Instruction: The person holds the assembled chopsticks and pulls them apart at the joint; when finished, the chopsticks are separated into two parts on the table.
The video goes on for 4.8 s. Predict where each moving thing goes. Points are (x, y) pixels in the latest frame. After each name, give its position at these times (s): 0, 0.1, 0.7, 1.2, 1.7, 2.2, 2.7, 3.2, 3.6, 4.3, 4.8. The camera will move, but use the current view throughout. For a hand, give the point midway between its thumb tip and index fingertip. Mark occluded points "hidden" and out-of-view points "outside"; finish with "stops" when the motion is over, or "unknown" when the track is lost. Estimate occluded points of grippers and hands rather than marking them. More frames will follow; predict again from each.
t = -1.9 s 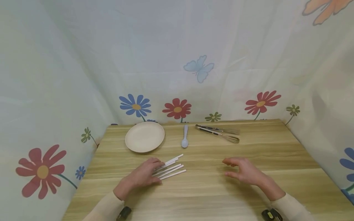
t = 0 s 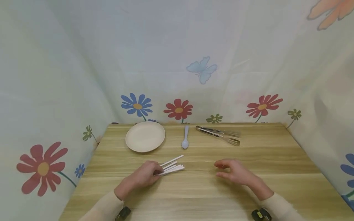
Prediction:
white chopstick handle half: (174, 171) (175, 171) (178, 173) (181, 172) (185, 171) (187, 169) (190, 169) (191, 169) (193, 169) (196, 169) (223, 160)
white chopstick tip half: (158, 175) (159, 174) (161, 172) (163, 171) (167, 170) (170, 168) (173, 167) (174, 168) (176, 168) (180, 169) (161, 160)
left hand: (159, 174) (160, 173) (162, 171) (165, 170) (169, 169) (174, 167) (177, 167) (178, 167) (179, 167) (183, 167) (165, 159)
right hand: (211, 168) (210, 167) (206, 166) (201, 165) (196, 165) (192, 165) (191, 167) (190, 167) (189, 168) (190, 168) (213, 159)

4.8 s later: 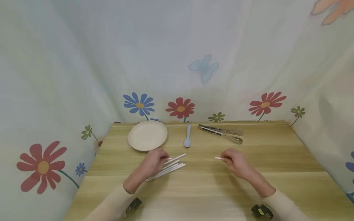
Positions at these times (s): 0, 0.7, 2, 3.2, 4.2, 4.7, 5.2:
white chopstick handle half: (226, 159) (224, 163) (227, 173) (227, 183) (227, 193) (228, 197) (228, 199)
white chopstick tip half: (164, 159) (172, 163) (176, 169) (178, 173) (178, 175) stops
left hand: (167, 158) (174, 162) (178, 169) (180, 172) (180, 173) stops
right hand: (216, 158) (215, 162) (218, 172) (217, 182) (217, 192) (217, 196) (218, 198)

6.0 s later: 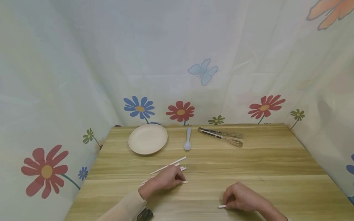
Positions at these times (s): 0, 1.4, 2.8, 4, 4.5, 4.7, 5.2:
left hand: (181, 180) (181, 180) (169, 172) (161, 175) stops

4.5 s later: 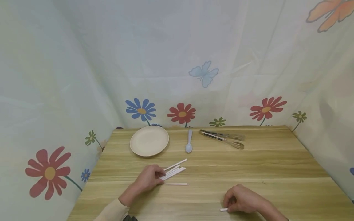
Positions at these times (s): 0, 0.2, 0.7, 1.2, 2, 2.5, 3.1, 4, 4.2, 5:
white chopstick handle half: (176, 173) (176, 172) (176, 172) (175, 172) (174, 171) (174, 170) (176, 169) (183, 169) (185, 170) (189, 170)
white chopstick tip half: (162, 179) (162, 179) (161, 178) (161, 178) (159, 176) (159, 174) (159, 171) (166, 170) (167, 170) (171, 170)
left hand: (162, 177) (161, 176) (161, 176) (160, 175) (159, 174) (159, 171) (161, 169) (166, 168) (168, 168) (172, 169)
right hand: (222, 207) (222, 207) (222, 207) (222, 208) (222, 207) (222, 207) (220, 201) (212, 183) (211, 180) (204, 171)

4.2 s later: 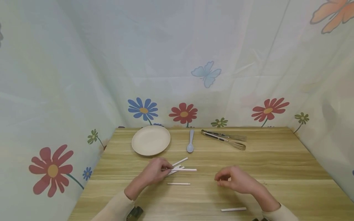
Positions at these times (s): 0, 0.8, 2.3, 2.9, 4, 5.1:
white chopstick handle half: (186, 170) (190, 170) (198, 170) (199, 170) (201, 170) (233, 164)
white chopstick tip half: (168, 169) (173, 169) (181, 169) (182, 169) (183, 169) (161, 162)
left hand: (169, 168) (174, 168) (181, 168) (184, 169) (187, 168) (164, 160)
right hand: (212, 180) (205, 171) (194, 169) (192, 169) (193, 168) (221, 163)

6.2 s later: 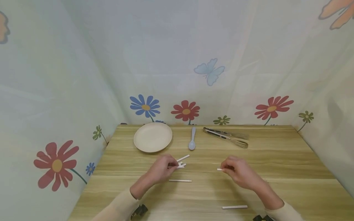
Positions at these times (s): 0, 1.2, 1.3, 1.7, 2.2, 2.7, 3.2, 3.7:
white chopstick handle half: (228, 170) (231, 179) (231, 180) (232, 184) (231, 188) (230, 191) (230, 193) (231, 195)
white chopstick tip half: (174, 167) (177, 171) (178, 172) (178, 173) (178, 174) stops
left hand: (175, 166) (178, 170) (178, 170) (179, 171) (179, 172) (179, 173) stops
right hand: (217, 169) (219, 177) (220, 178) (220, 183) (220, 186) (219, 189) (219, 191) (218, 193)

